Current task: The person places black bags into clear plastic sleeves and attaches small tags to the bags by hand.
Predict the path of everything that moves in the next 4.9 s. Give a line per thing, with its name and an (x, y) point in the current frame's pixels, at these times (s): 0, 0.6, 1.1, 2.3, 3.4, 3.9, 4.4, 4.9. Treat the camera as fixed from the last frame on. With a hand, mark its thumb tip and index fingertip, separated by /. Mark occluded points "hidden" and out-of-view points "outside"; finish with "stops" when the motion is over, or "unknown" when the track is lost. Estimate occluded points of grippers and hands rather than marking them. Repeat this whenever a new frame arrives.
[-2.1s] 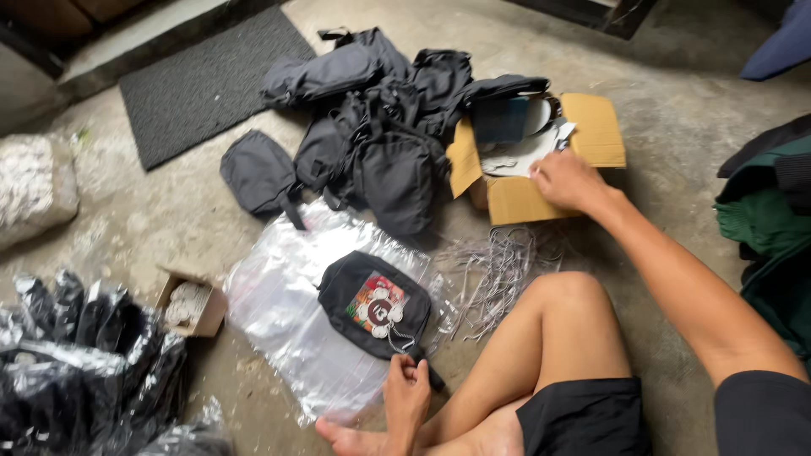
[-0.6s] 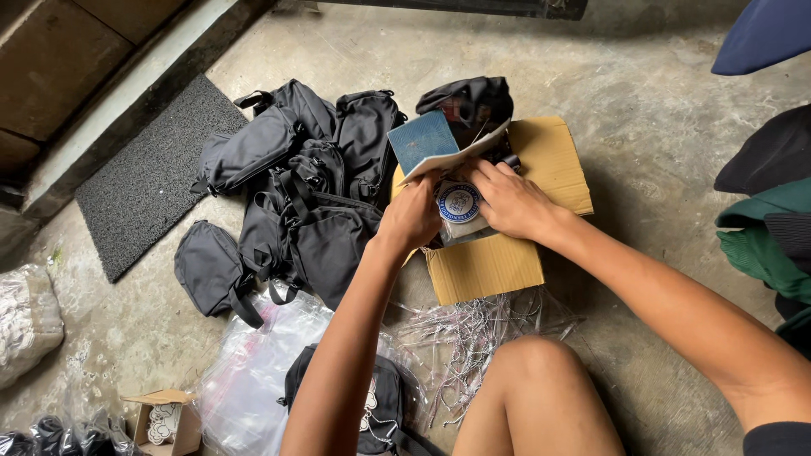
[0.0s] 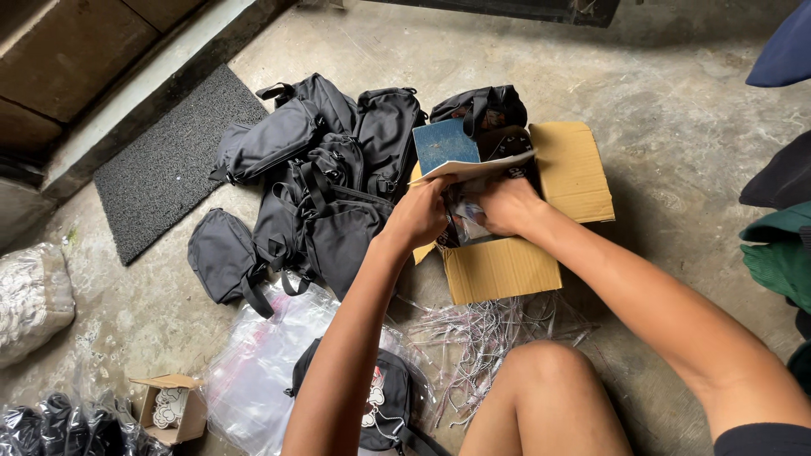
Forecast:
black pouch with colorful patch: (370, 396) (370, 396) (370, 396) (370, 396) (344, 399) (344, 439) (399, 430) (441, 432)
clear plastic sleeve: (264, 367) (264, 367) (264, 367) (264, 367) (264, 367) (264, 367) (264, 367) (311, 395)
small square logo tag: hidden hidden hidden (409, 441) (329, 404) (337, 426) (384, 435) (422, 429)
white paper sheets: (471, 166) (472, 167) (475, 165) (484, 235) stops
blue box: (446, 146) (445, 149) (448, 144) (442, 202) stops
left hand: (441, 198)/(454, 181) (444, 197)/(459, 178) (450, 192)/(457, 184) outside outside/(374, 451) outside outside (342, 440)/(343, 441)
right hand: (469, 214)/(475, 202) (479, 211)/(475, 197) (448, 186)/(456, 188) (417, 435)/(418, 436) (326, 412)/(349, 369) (331, 440)/(350, 416) (383, 452)/(395, 437) (429, 447)/(432, 428)

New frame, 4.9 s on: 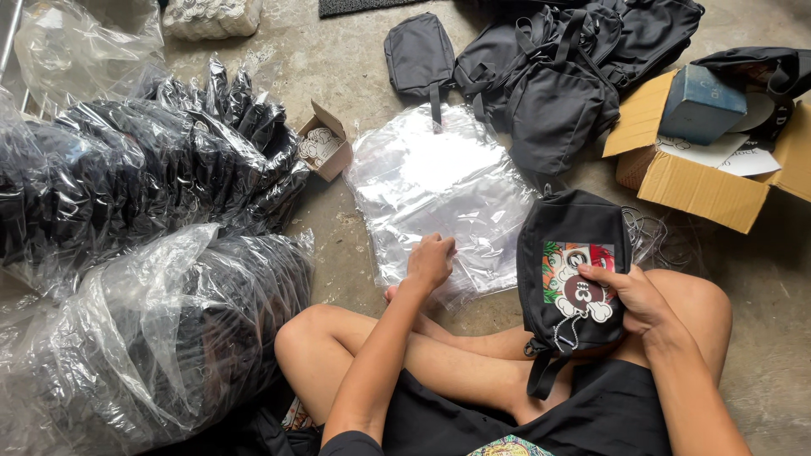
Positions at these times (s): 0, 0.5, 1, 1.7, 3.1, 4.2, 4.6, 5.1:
black pouch with colorful patch: (574, 275) (592, 277) (602, 285) (585, 288) (506, 303) (568, 290) (564, 294) (517, 343)
small square logo tag: (575, 258) (596, 265) (608, 274) (592, 277) (509, 288) (576, 272) (573, 276) (520, 318)
left hand: (452, 250)/(449, 253) (454, 222)/(435, 228) (475, 268)/(469, 255) (455, 258)/(460, 254) (468, 228)/(455, 232) (428, 206)/(430, 217) (454, 212)/(400, 194) (459, 208)/(472, 205)
right hand: (579, 271)/(580, 264) (599, 278)/(591, 268) (610, 285)/(603, 275) (595, 289)/(591, 283) (507, 297)/(509, 299) (580, 285)/(577, 283) (576, 288)/(572, 284) (526, 329)/(519, 324)

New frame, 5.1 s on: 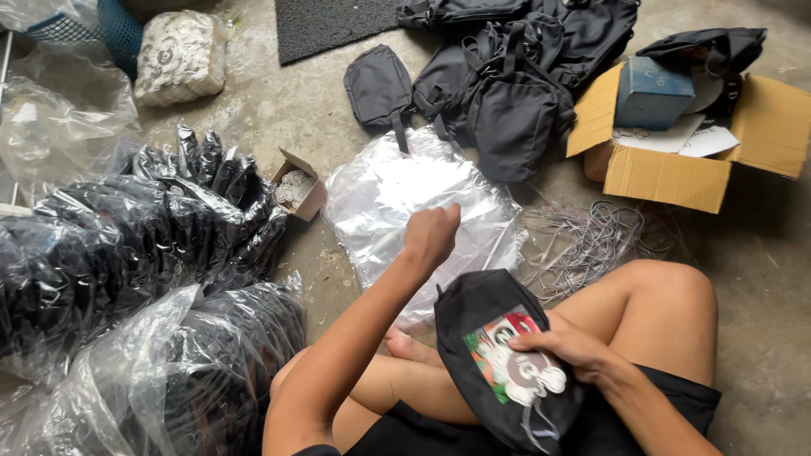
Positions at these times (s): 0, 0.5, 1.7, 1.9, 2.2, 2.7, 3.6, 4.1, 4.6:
black pouch with colorful patch: (507, 357) (487, 322) (462, 235) (462, 226) (444, 216) (438, 219) (446, 195) stops
clear plastic sleeve: (424, 222) (426, 219) (448, 218) (440, 214) (438, 217) (435, 217) (441, 226) (438, 229) (436, 232)
small square logo tag: (503, 333) (488, 303) hidden hidden hidden hidden hidden hidden hidden
left hand: (433, 229)/(445, 225) (456, 248)/(458, 238) (438, 273)/(435, 268) (433, 281)/(435, 271) (429, 288)/(427, 267) (471, 258)/(478, 250) (403, 312)/(414, 287) (390, 316)/(400, 290) (398, 302)/(399, 294)
right hand: (509, 344)/(504, 339) (483, 309)/(486, 310) (466, 259)/(476, 244) (470, 252)/(483, 241) (463, 244)/(476, 230) (461, 250)/(469, 239) (488, 220)/(462, 220) (491, 222)/(473, 220) (476, 219)/(491, 231)

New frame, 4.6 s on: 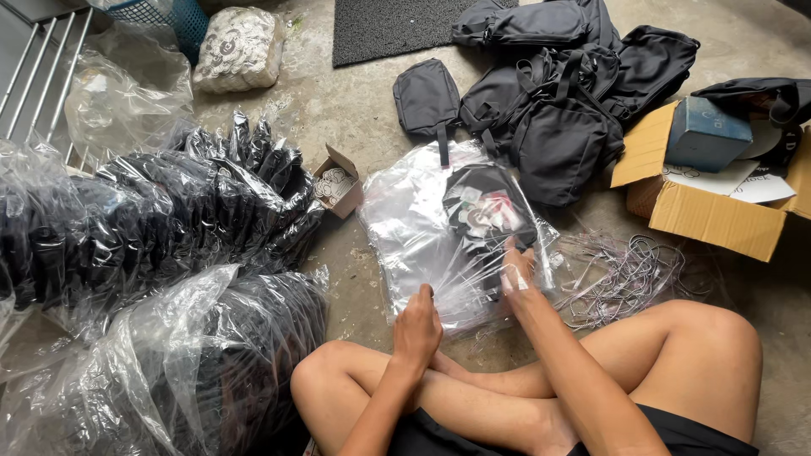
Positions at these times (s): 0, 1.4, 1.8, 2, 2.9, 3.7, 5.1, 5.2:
black pouch with colorful patch: (488, 213) (484, 200) (484, 200) (484, 200) (517, 122) (572, 105) (447, 219) (447, 219)
clear plastic sleeve: (471, 243) (472, 234) (467, 233) (470, 233) (521, 129) (572, 128) (464, 247) (463, 246)
left hand: (429, 307)/(431, 299) (428, 280)/(411, 273) (427, 271)/(427, 271) (433, 262)/(435, 258) (450, 241)/(462, 248) (518, 281)/(511, 282) (439, 314)/(439, 310) (440, 321)/(439, 313)
right hand: (509, 237)/(522, 250) (536, 293)/(548, 285) (493, 280)/(499, 253) (468, 318)/(473, 245) (538, 146)/(533, 130) (565, 131)/(579, 120) (474, 325)/(476, 322) (452, 329)/(451, 323)

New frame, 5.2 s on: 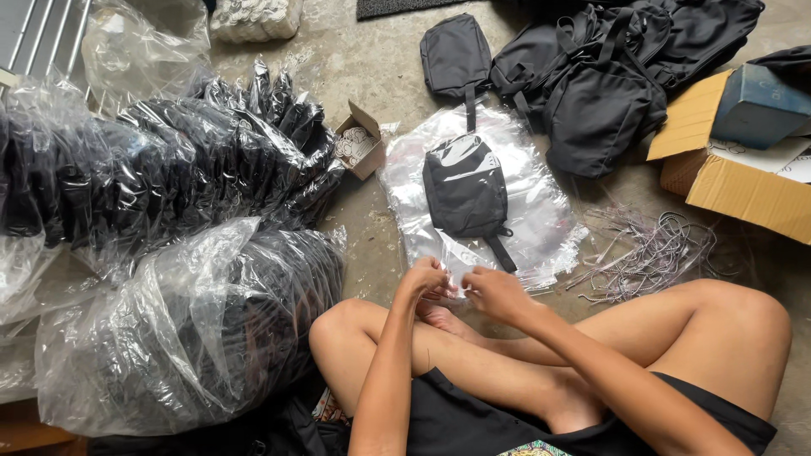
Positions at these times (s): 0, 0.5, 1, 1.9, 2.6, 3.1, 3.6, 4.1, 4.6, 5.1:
thin adhesive backing strip: hidden hidden hidden (448, 280) (545, 276) (772, 291) (721, 242) (589, 241) (574, 242) (580, 229)
left hand: (454, 286)/(452, 279) (449, 286)/(445, 282) (451, 281)/(448, 277) (447, 279)/(452, 281) (449, 280)/(452, 282) (440, 277)/(445, 281) (438, 269)/(439, 256) (461, 273)/(472, 257) (516, 271)/(529, 245) (521, 270)/(526, 235)
right hand: (466, 294)/(465, 288) (455, 292)/(454, 287) (454, 289)/(455, 285) (456, 296)/(458, 286) (589, 281)/(587, 273) (804, 290)/outside (754, 256)/(747, 245) (604, 247)/(595, 246) (582, 250)/(577, 248) (582, 232)/(572, 226)

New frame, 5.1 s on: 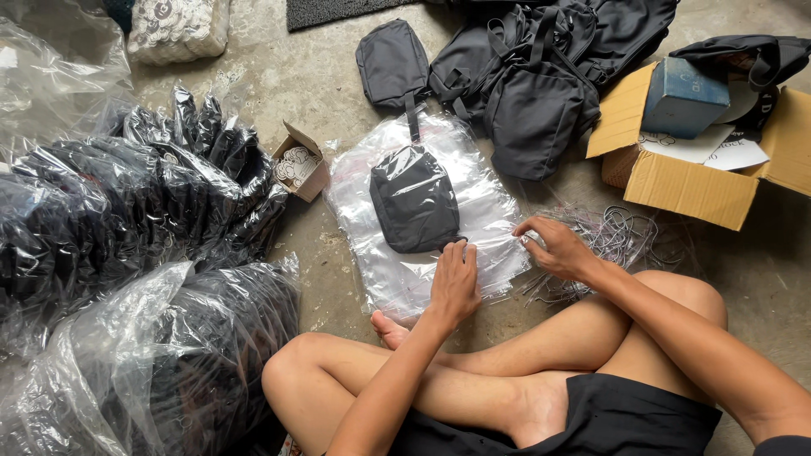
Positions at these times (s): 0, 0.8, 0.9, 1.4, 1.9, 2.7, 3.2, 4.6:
left hand: (472, 283)/(472, 249) (462, 280)/(461, 256) (463, 278)/(460, 254) (454, 311)/(456, 267) (375, 294)/(412, 268) (404, 280)/(408, 279) (397, 285)/(399, 288) (396, 265)/(397, 268)
right hand: (526, 241)/(515, 235) (588, 250)/(587, 224) (557, 252)/(548, 224) (512, 262)/(487, 250) (522, 252)/(487, 244) (511, 250)/(488, 232) (521, 259)/(492, 246) (513, 236)/(492, 218)

